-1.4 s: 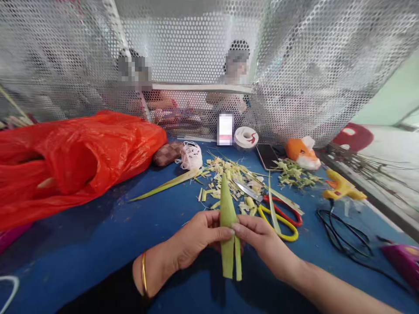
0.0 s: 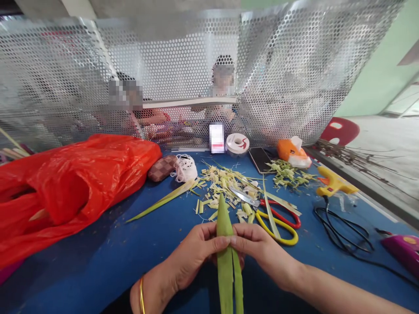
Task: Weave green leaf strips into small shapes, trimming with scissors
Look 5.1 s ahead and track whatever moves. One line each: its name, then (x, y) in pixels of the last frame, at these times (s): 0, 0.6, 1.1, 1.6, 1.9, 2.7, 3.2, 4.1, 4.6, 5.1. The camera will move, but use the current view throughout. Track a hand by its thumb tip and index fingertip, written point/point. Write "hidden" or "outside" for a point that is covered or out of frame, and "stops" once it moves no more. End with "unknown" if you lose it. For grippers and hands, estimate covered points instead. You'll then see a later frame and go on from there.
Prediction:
wide green leaf: (225, 253) (225, 256) (218, 259) (214, 257) (215, 254) (158, 213) stops
bunch of narrow green leaf strips: hidden hidden hidden (277, 270) (306, 263) (270, 240) (236, 231) (217, 244) (218, 241) (230, 242)
pale green leaf strip: (268, 209) (268, 209) (268, 209) (268, 209) (268, 209) (268, 209) (268, 208) (268, 207) (268, 209) (255, 249)
left hand: (233, 239)/(242, 239) (236, 248)/(243, 252) (229, 232)/(229, 236) (224, 226)/(219, 232) (216, 216)/(213, 226) (235, 221)/(236, 218) (249, 223)/(243, 223) (232, 206)/(236, 214) (230, 208)/(237, 213) (235, 206)/(244, 210)
right hand: (225, 238)/(229, 252) (230, 227)/(230, 245) (234, 234)/(244, 251) (251, 229)/(265, 256) (286, 204)/(295, 229) (273, 212)/(275, 227) (241, 191)/(247, 205) (262, 183)/(267, 189) (259, 183)/(265, 189) (239, 200)/(243, 207)

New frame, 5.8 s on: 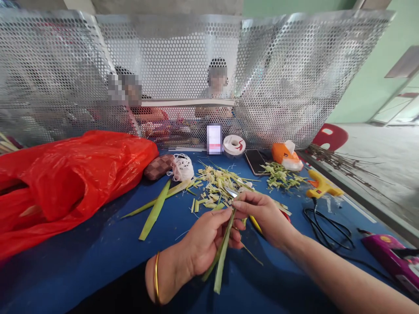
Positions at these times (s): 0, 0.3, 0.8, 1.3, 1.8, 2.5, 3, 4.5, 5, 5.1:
bunch of narrow green leaf strips: (224, 242) (228, 232) (210, 205) (211, 208) (208, 208) (203, 208) (202, 207) (211, 228) (222, 226) (223, 224)
pale green leaf strip: (225, 247) (229, 235) hidden hidden hidden hidden hidden (261, 197) (239, 232) (237, 233)
left hand: (233, 210)/(242, 218) (239, 215)/(246, 224) (213, 193)/(218, 194) (210, 192)/(215, 198) (198, 180)/(209, 175) (201, 178)/(204, 179) (194, 176)/(200, 177) (216, 190)/(222, 192) (224, 192)/(233, 194) (223, 192)/(232, 192)
right hand: (234, 202)/(239, 211) (239, 191)/(243, 198) (212, 233)/(225, 241) (209, 235)/(219, 248) (210, 240)/(219, 254) (209, 237)/(220, 251) (209, 240)/(221, 254) (251, 186)/(256, 190) (225, 212)/(233, 214) (224, 214)/(232, 217)

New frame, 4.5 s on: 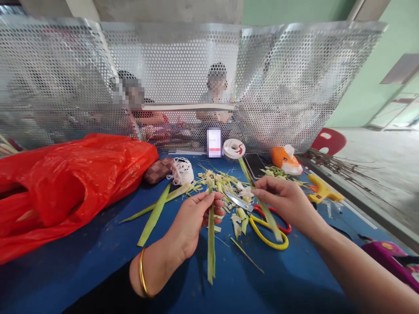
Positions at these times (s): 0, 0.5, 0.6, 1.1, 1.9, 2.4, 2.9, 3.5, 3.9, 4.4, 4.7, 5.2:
bunch of narrow green leaf strips: (211, 234) (222, 232) (223, 229) (226, 229) (207, 219) (206, 215) (206, 219) (203, 224) (213, 237) (206, 264) (194, 275) (188, 254)
pale green leaf strip: (262, 202) (240, 238) (237, 239) (237, 247) hidden hidden hidden hidden hidden hidden hidden hidden
left hand: (216, 195)/(223, 197) (224, 196)/(233, 198) (224, 197)/(232, 197) (226, 199)/(235, 200) (197, 182)/(202, 180) (195, 182)/(200, 179) (201, 184)/(206, 180) (202, 183)/(206, 181) (238, 215)/(241, 234) (237, 233)/(239, 250) (229, 248)/(224, 259) (216, 241)/(221, 254)
right hand: (251, 191)/(257, 195) (226, 218)/(234, 220) (225, 220)/(233, 223) (223, 222)/(230, 227) (220, 223)/(215, 229) (217, 239)/(210, 250) (209, 250)/(204, 256) (207, 253)/(204, 260) (238, 215)/(233, 199) (231, 239)/(237, 242) (221, 252)/(224, 257) (221, 241)/(225, 246)

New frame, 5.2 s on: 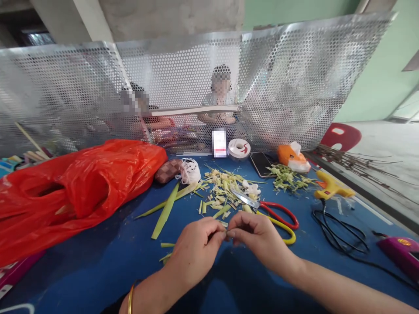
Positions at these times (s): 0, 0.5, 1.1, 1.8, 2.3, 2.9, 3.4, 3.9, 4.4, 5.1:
bunch of narrow green leaf strips: (196, 242) (196, 241) (193, 241) (189, 231) (187, 240) (165, 238) (150, 223) (146, 230) (151, 228) (154, 226)
long tapered green leaf: (171, 200) (171, 200) (171, 200) (171, 200) (171, 200) (171, 200) (178, 210) (166, 233) stops
piece of white string: hidden hidden hidden hidden hidden hidden hidden hidden (197, 171) (214, 169)
left hand: (222, 232)/(227, 243) (221, 235)/(221, 248) (213, 226)/(217, 238) (206, 221)/(210, 234) (207, 227)/(212, 237) (191, 214)/(198, 219) (170, 209)/(175, 215) (168, 211)/(172, 219) (171, 213)/(176, 220) (175, 213)/(179, 221)
right hand: (226, 232)/(231, 237) (227, 234)/(229, 238) (243, 188)/(241, 187) (235, 184)/(229, 182) (213, 178)/(209, 176) (212, 175)/(215, 180) (224, 177)/(227, 183) (209, 188)/(206, 190) (203, 185)/(206, 188) (228, 157)/(231, 160)

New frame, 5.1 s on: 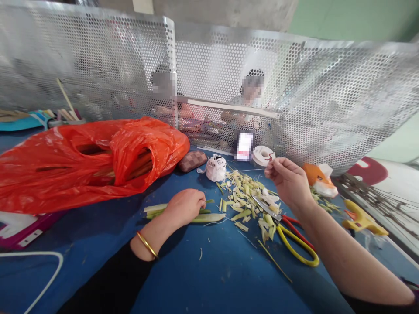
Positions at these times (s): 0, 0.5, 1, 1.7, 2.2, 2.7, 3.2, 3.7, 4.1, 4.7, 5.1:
bunch of narrow green leaf strips: (180, 209) (204, 246) (197, 245) (191, 238) (192, 237) (192, 238) (191, 237) (190, 239) (190, 239) (234, 244) (244, 222)
red and yellow handled scissors: (284, 227) (284, 227) (284, 227) (284, 227) (285, 225) (324, 243) (244, 204) (235, 197) (266, 222) (285, 226) (342, 244)
piece of white string: (252, 169) (232, 225) (213, 205) (206, 191) (206, 192) (206, 192) (205, 190) (204, 192) (202, 189) (236, 193) (274, 198)
left hand: (202, 203)/(204, 211) (223, 203)/(229, 206) (204, 205)/(209, 203) (197, 198)/(200, 195) (197, 198)/(201, 196) (197, 198)/(201, 197) (196, 198)/(200, 196) (196, 199)/(200, 197) (199, 197)/(202, 196) (266, 197)/(272, 204) (276, 186)/(280, 192)
right hand: (273, 161)/(273, 165) (245, 228)/(241, 235) (241, 221)/(234, 225) (272, 188)/(267, 188) (309, 245)/(290, 215) (327, 254)/(313, 235) (238, 210)/(239, 209) (226, 202)/(233, 206) (258, 221)/(258, 208) (284, 200)/(276, 199) (275, 195)/(272, 203)

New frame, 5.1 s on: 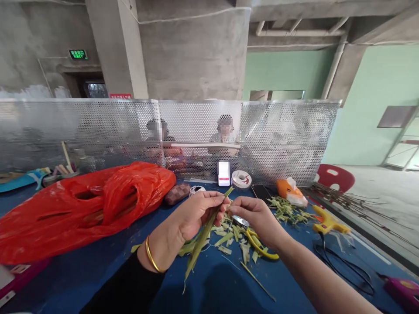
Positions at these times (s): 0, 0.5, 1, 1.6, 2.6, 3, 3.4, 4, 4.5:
bunch of narrow green leaf strips: (206, 233) (210, 233) (213, 231) (215, 230) (212, 230) (213, 231) (214, 233) (214, 227) (219, 232)
piece of white string: (227, 209) (240, 196) (235, 200) (235, 203) (238, 200) (232, 207) (235, 204) (241, 197) (238, 201)
left hand: (226, 200)/(228, 204) (225, 200)/(229, 201) (227, 201)/(232, 205) (234, 206)/(236, 210) (229, 202)/(232, 205) (232, 204)/(235, 208) (236, 207)/(237, 212) (228, 201)/(231, 203) (235, 204)/(239, 205)
right hand: (227, 207)/(229, 215) (251, 190)/(253, 199) (243, 200)/(237, 195) (235, 203)/(237, 210) (246, 199)/(242, 195) (230, 209)/(229, 213) (235, 204)/(239, 212) (249, 190)/(249, 196) (242, 197)/(241, 203)

